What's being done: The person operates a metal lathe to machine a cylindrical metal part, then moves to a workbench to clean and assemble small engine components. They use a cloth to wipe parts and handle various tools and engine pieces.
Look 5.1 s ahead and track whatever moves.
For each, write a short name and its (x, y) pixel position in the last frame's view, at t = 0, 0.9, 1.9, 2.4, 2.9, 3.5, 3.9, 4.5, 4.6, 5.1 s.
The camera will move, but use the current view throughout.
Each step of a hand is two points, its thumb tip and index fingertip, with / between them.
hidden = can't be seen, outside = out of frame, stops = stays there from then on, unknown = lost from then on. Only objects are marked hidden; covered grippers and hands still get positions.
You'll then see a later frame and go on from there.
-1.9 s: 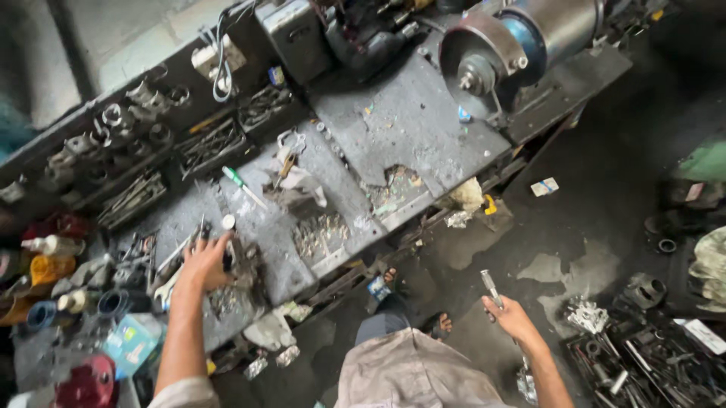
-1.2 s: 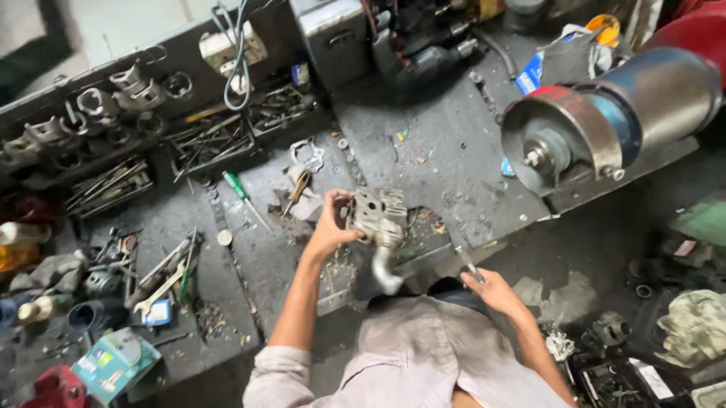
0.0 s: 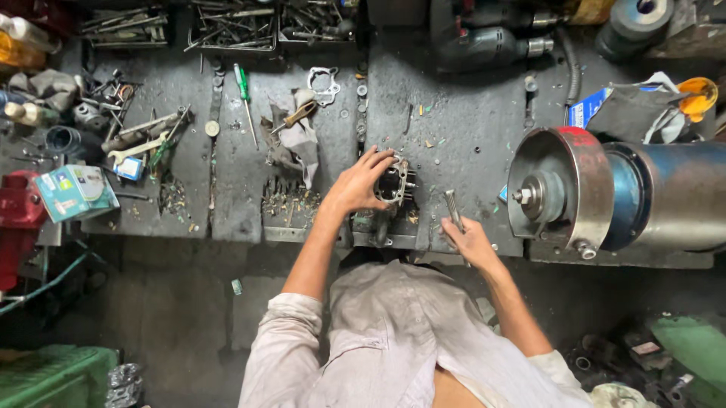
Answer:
finned engine cylinder head with intake pipe: (391, 185) (370, 164) (392, 186) (389, 186) (389, 181) (384, 186) (379, 182) (368, 179) (369, 177) (386, 180)
steel rod tool with thin valve stems: (455, 214) (461, 211) (467, 223) (453, 227) (438, 218) (418, 206) (399, 199) (402, 194) (403, 193) (397, 211)
left hand: (383, 208)/(391, 159) (380, 171)/(346, 148) (370, 193)/(407, 171) (387, 217)/(381, 159) (381, 205)/(394, 156) (373, 199)/(368, 162) (364, 201)/(367, 167) (360, 204)/(360, 161) (361, 208)/(362, 163) (385, 205)/(393, 156)
right hand: (444, 225)/(442, 235) (465, 197)/(451, 193) (463, 208)/(451, 208) (443, 214)/(434, 216) (427, 206)/(419, 209) (406, 195)/(398, 198) (386, 192)/(379, 195) (390, 193)/(383, 192) (390, 192)/(384, 190) (386, 204)/(381, 203)

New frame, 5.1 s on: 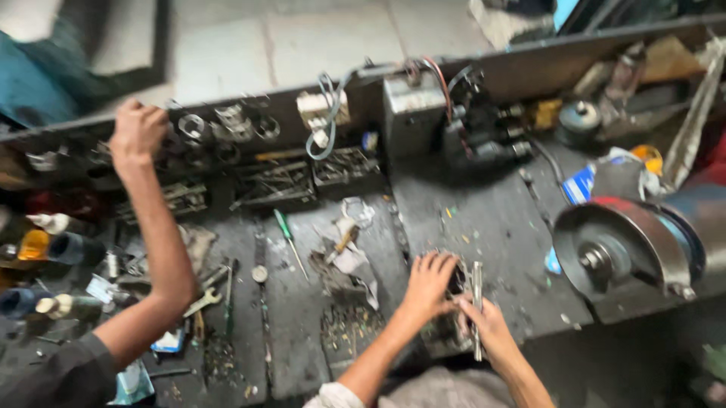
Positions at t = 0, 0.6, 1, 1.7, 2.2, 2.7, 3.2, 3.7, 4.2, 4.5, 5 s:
steel rod tool with thin valve stems: (478, 308) (536, 288) (538, 288) (516, 270) (515, 265) (500, 260) (502, 261) (498, 254) (499, 249) (505, 239) (506, 222)
left hand: (459, 306)/(455, 257) (460, 304)/(461, 254) (461, 303)/(461, 252) (458, 303)/(458, 253) (459, 301)/(453, 254) (456, 303)/(457, 251) (456, 301)/(456, 252) (463, 298)/(463, 258) (458, 300)/(462, 299) (436, 314)/(436, 304) (432, 287)/(446, 276)
right hand: (466, 304)/(457, 304) (508, 285)/(501, 286) (504, 293)/(497, 292) (488, 277)/(482, 278) (490, 275)/(483, 276) (479, 270)/(472, 271) (480, 273)/(473, 273) (481, 269)/(473, 268) (482, 274)/(471, 271) (498, 255)/(497, 244) (457, 296)/(448, 279)

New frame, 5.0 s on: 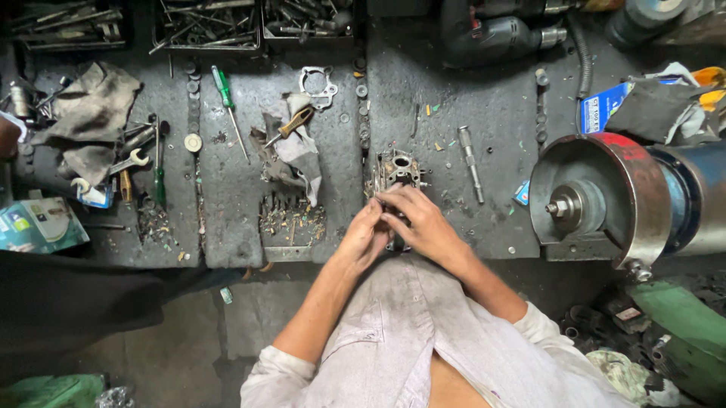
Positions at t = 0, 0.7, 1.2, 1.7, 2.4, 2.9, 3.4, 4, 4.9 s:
left hand: (371, 198)/(394, 187) (300, 160)/(285, 143) (302, 159)/(289, 153) (303, 160)/(286, 149) (303, 160)/(284, 145) (304, 160)/(287, 146) (402, 187)/(397, 156) (395, 185)/(399, 162) (391, 175)/(397, 165)
right hand: (391, 216)/(385, 196) (414, 173)/(414, 162) (403, 161)/(400, 153) (403, 161)/(400, 153) (404, 160)/(401, 151) (400, 159)/(402, 149) (430, 172)/(432, 168) (429, 172)/(426, 170) (445, 164)/(443, 164)

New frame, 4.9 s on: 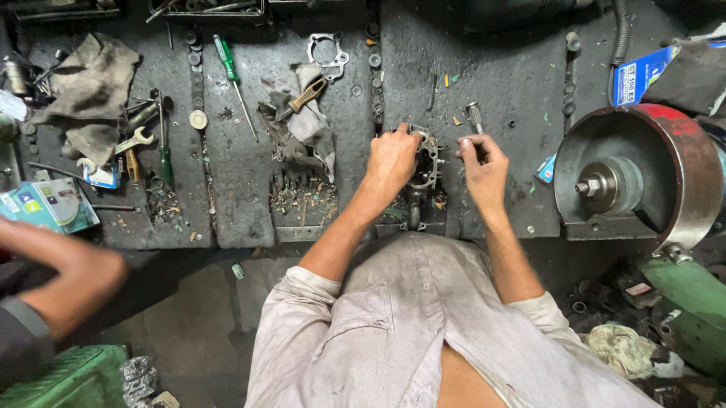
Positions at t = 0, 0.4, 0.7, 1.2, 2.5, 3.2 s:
finned engine cylinder head with intake pipe: (421, 164) (420, 164) (422, 165) (408, 165) (408, 165) (408, 183)
steel rod tool with thin valve stems: (476, 122) (476, 122) (476, 122) (476, 122) (467, 116) (321, 290)
left hand: (406, 153)/(413, 143) (407, 157)/(412, 140) (410, 147)/(414, 142) (346, 155)/(325, 132) (373, 188)/(363, 164) (331, 287)/(343, 291)
right hand: (465, 141)/(462, 142) (456, 144)/(452, 143) (454, 140)/(450, 141) (464, 144)/(459, 144) (468, 144)/(462, 136) (398, 225)/(382, 221)

